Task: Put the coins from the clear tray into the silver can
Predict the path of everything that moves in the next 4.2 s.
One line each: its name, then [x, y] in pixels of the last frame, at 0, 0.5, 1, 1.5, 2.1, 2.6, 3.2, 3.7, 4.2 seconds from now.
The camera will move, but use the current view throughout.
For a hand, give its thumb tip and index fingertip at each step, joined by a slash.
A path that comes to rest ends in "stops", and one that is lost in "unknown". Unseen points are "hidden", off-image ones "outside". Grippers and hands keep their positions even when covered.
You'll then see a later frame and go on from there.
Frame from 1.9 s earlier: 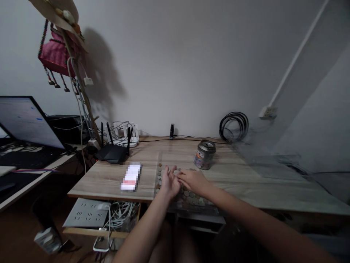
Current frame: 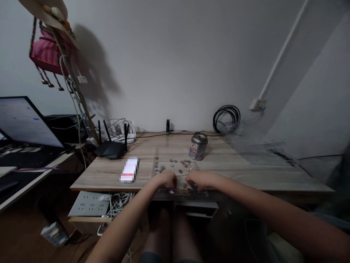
handful of coins: hidden [174, 177] [173, 175] [173, 173] [173, 173] [172, 171] [173, 173] [170, 169] hidden
left hand: [173, 191]/[176, 191] [174, 178]/[176, 177] unknown
right hand: [201, 190]/[192, 188] [198, 187]/[197, 189] [185, 142]/[184, 144] [196, 135]/[199, 135] [200, 133]/[200, 133] [173, 163]/[174, 164] [192, 140]/[190, 140] [175, 167]/[173, 167] [201, 133]/[202, 134]

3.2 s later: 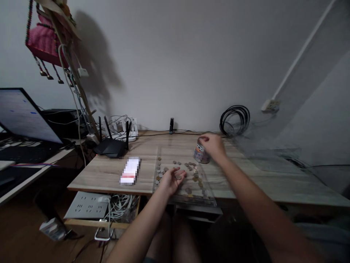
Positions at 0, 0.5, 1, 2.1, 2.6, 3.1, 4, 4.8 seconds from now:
left hand: [176, 169]/[179, 168] [166, 164]/[174, 162] [175, 166]/[181, 165] [166, 172]/[166, 167] [165, 172]/[165, 169] [161, 179]/[166, 178] [165, 175]/[168, 174] [173, 162]/[170, 157]
right hand: [198, 142]/[196, 142] [180, 171]/[177, 170] [208, 135]/[209, 136] [187, 172]/[185, 171] [186, 176]/[184, 175] [193, 192]/[188, 189] [208, 135]/[211, 135] [173, 162]/[172, 164]

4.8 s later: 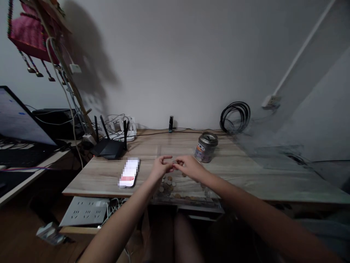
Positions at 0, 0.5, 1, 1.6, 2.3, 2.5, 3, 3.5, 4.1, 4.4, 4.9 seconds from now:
handful of coins: hidden hidden hidden [172, 188] [190, 177] [193, 174] [189, 170] [193, 171] [192, 173] [189, 172] hidden
left hand: [175, 164]/[172, 158] [171, 182]/[171, 179] [169, 194]/[172, 189] [166, 198]/[173, 192] [191, 165]/[198, 173] [190, 165]/[196, 164] [188, 164]/[189, 163] [191, 165]/[195, 164] [188, 165]/[194, 167] [181, 161]/[190, 162] [189, 162]/[193, 162]
right hand: [175, 164]/[174, 166] [208, 136]/[212, 136] unknown

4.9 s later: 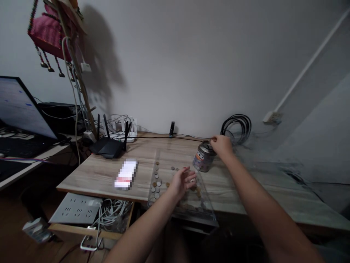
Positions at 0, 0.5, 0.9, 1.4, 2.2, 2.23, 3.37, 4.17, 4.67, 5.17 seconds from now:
left hand: [186, 169]/[191, 169] [193, 197]/[195, 197] [171, 216]/[179, 206] [177, 213]/[181, 208] [194, 200]/[193, 202] [193, 198]/[193, 200] [174, 172]/[181, 174] [175, 179]/[177, 178] [173, 169]/[174, 167] [173, 174]/[175, 173]
right hand: [210, 142]/[207, 142] [181, 154]/[180, 154] [159, 191]/[152, 186] [196, 205]/[190, 209] unknown

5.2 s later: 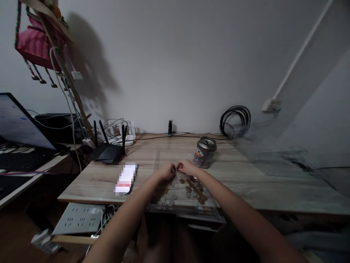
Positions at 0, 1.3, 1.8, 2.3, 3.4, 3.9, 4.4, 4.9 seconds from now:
handful of coins: [173, 171] [173, 169] [179, 166] [182, 168] [184, 172] [182, 168] hidden hidden
left hand: [173, 174]/[176, 172] [173, 173]/[174, 172] [181, 162]/[180, 168] [183, 162]/[186, 163] [185, 168]/[189, 168] [178, 157]/[187, 161] [186, 164]/[190, 168] [187, 184]/[186, 179]

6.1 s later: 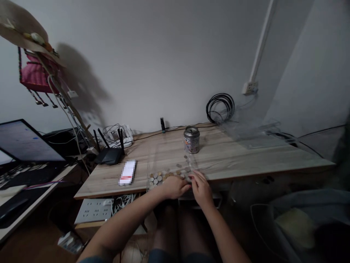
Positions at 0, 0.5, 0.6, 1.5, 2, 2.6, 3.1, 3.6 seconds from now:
handful of coins: hidden hidden hidden [158, 168] [156, 176] [144, 171] [144, 170] [160, 171]
left hand: [190, 185]/[187, 187] [168, 171]/[170, 174] [171, 175]/[174, 172] [161, 168]/[160, 167] [154, 176]/[157, 176] [146, 166]/[147, 163] [142, 164]/[144, 161] [159, 163]/[161, 161]
right hand: [194, 177]/[188, 175] [192, 175]/[188, 176] [192, 175]/[187, 176] [191, 175]/[188, 175] [171, 179]/[167, 173] [156, 187]/[152, 188] [155, 188]/[155, 189] [159, 166]/[160, 171]

